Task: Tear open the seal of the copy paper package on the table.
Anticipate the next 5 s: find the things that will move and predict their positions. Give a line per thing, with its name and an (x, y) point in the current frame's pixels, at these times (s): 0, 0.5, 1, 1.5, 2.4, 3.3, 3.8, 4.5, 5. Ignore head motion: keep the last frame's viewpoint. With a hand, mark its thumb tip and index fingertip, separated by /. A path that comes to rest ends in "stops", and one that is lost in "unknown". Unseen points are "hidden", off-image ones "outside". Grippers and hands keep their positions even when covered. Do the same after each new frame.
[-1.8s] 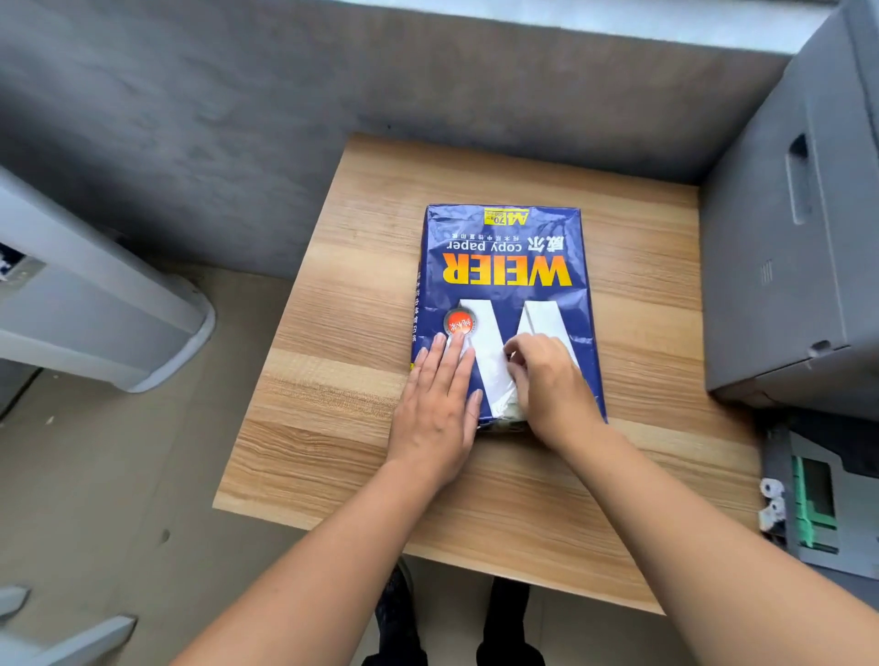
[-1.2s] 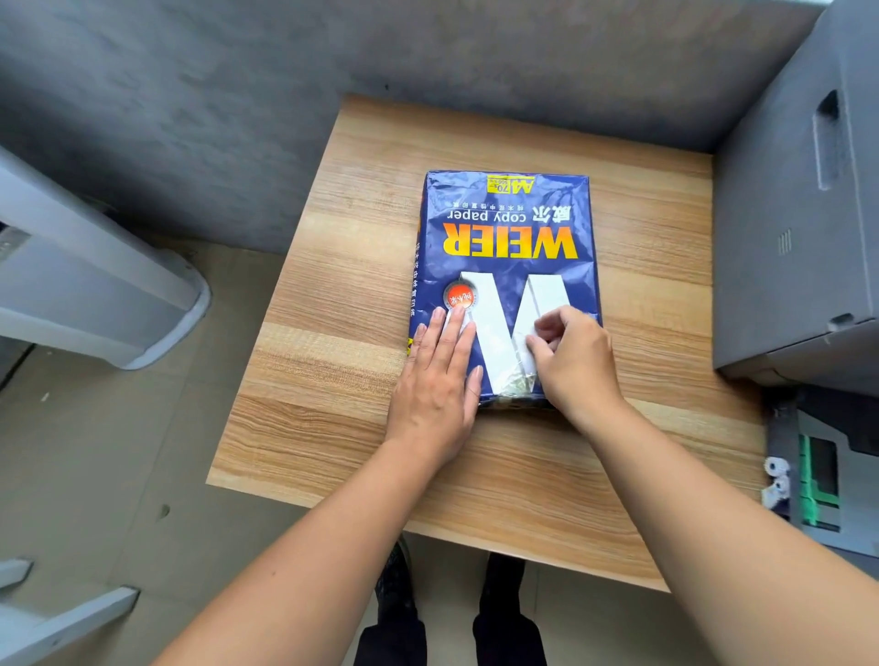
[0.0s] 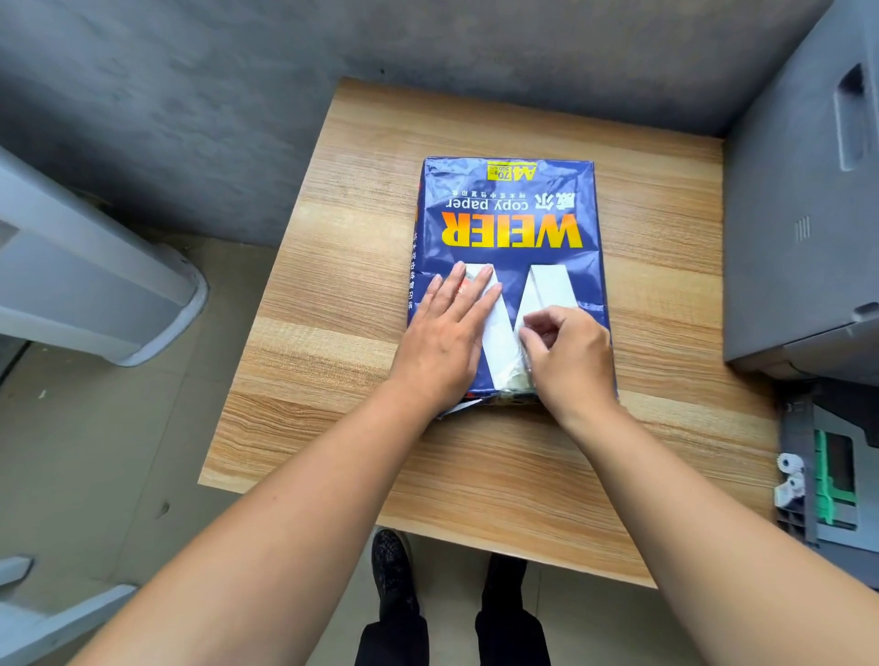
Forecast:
left hand: (477, 322)/(491, 283) (478, 322)/(490, 282) (478, 321)/(490, 283) (471, 319)/(467, 274) (501, 288)/(487, 250) (511, 294)/(487, 249) (518, 306)/(487, 251) (479, 277)/(484, 250) (479, 277)/(484, 249)
right hand: (524, 329)/(524, 327) (525, 326)/(529, 331) (516, 334)/(528, 316) (526, 326)/(531, 331) (526, 335)/(533, 336) (530, 350)/(529, 346) (535, 367)/(524, 358) (532, 355)/(526, 342) (551, 369)/(537, 363)

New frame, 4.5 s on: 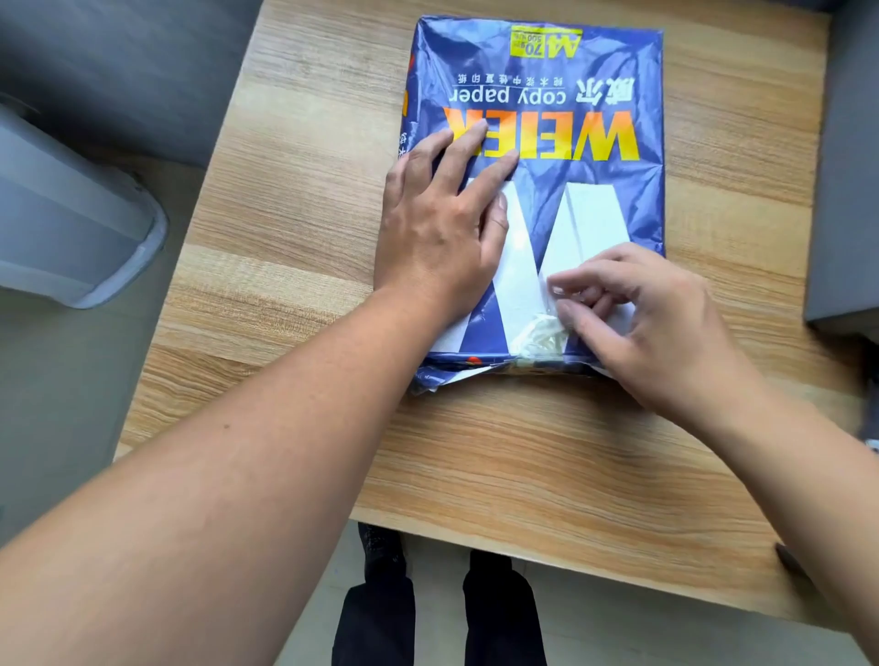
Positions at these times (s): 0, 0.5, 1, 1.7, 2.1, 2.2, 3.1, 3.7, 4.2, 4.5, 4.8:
left hand: (492, 194)/(500, 155) (492, 194)/(501, 155) (490, 194)/(501, 155) (526, 209)/(506, 155) (530, 211)/(504, 152) (530, 211)/(506, 154) (571, 244)/(527, 150) (573, 240)/(526, 149) (562, 234)/(524, 152) stops
right hand: (562, 305)/(555, 287) (590, 324)/(570, 315) (521, 275)/(511, 250) (546, 329)/(545, 302) (560, 306)/(552, 300) (563, 309)/(554, 304) (563, 352)/(566, 356) (572, 388)/(572, 386) (568, 424)/(594, 348) (586, 379)/(580, 375) (574, 447)/(563, 432)

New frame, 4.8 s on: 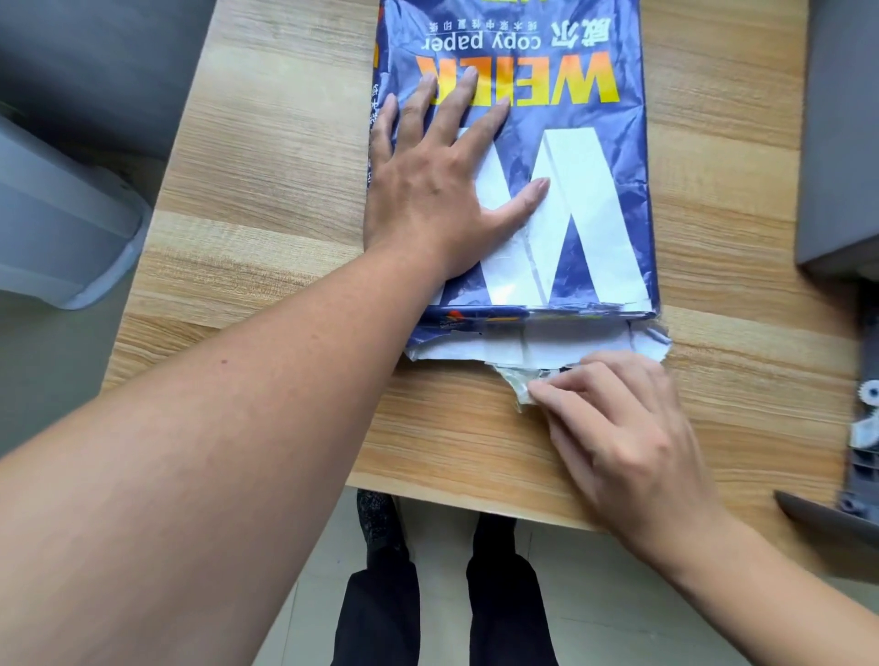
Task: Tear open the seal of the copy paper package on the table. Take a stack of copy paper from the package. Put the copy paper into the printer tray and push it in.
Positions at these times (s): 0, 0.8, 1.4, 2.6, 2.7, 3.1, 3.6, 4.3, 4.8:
blue copy paper package: (511, 135) (516, 135) (512, 140) (520, 140) (520, 139) (518, 138) (515, 140) (516, 157) (525, 164)
stack of white paper: hidden hidden hidden (568, 358) (572, 363) (556, 375) (550, 429) outside outside
left hand: (539, 179)/(500, 101) (542, 334)/(544, 256) (493, 265)/(474, 190) (542, 386)/(499, 229) (542, 357)/(505, 235) (554, 322)/(531, 205) (547, 326)/(534, 210) (551, 344)/(522, 258) outside
right hand: (563, 399)/(551, 385) (593, 360)/(616, 322) (638, 313)/(641, 300) (632, 375)/(641, 350) (637, 389)/(639, 358) (620, 335)/(598, 329) (632, 425)/(607, 404) unknown

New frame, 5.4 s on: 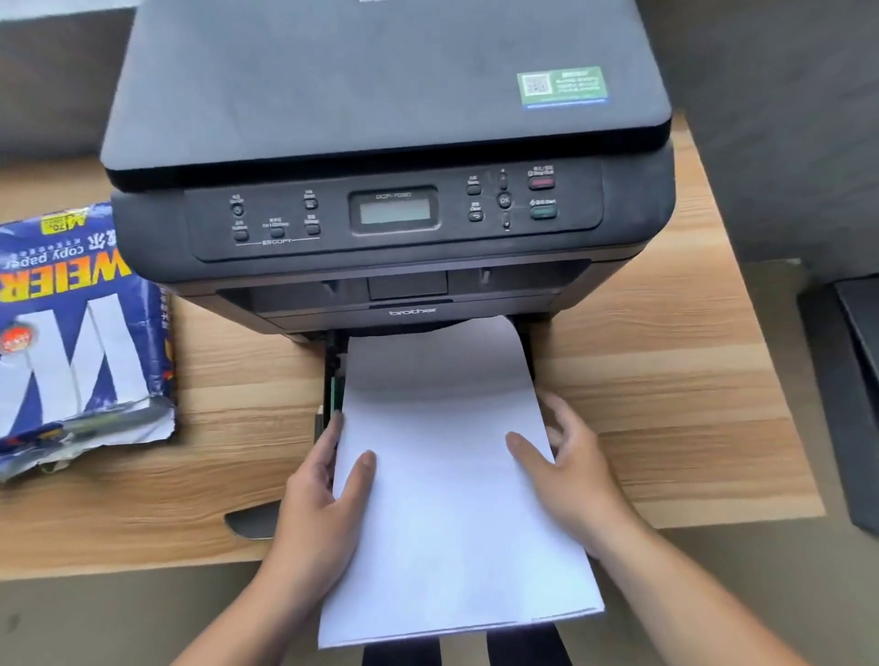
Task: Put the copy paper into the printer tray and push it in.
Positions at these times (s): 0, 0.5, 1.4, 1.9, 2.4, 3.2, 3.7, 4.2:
stack of white paper: (449, 474) (434, 465) (410, 400) (421, 399) (424, 403) (422, 403) (418, 339) hidden
black printer paper tray: (327, 426) (327, 426) (327, 426) (429, 443) (429, 443) (424, 441) (421, 360) (414, 331)
left hand: (369, 461)/(341, 415) (358, 471)/(336, 423) (342, 466)/(330, 426) (351, 460)/(326, 417) (344, 458)/(328, 414) (358, 621)/(370, 617) (389, 479)/(368, 411) (383, 409)/(359, 345)
right hand: (517, 440)/(523, 389) (519, 431)/(542, 384) (483, 381)/(504, 353) (509, 442)/(536, 430) (525, 425)/(530, 432) (505, 589)/(506, 587) (459, 466)/(479, 395) (450, 396)/(465, 338)

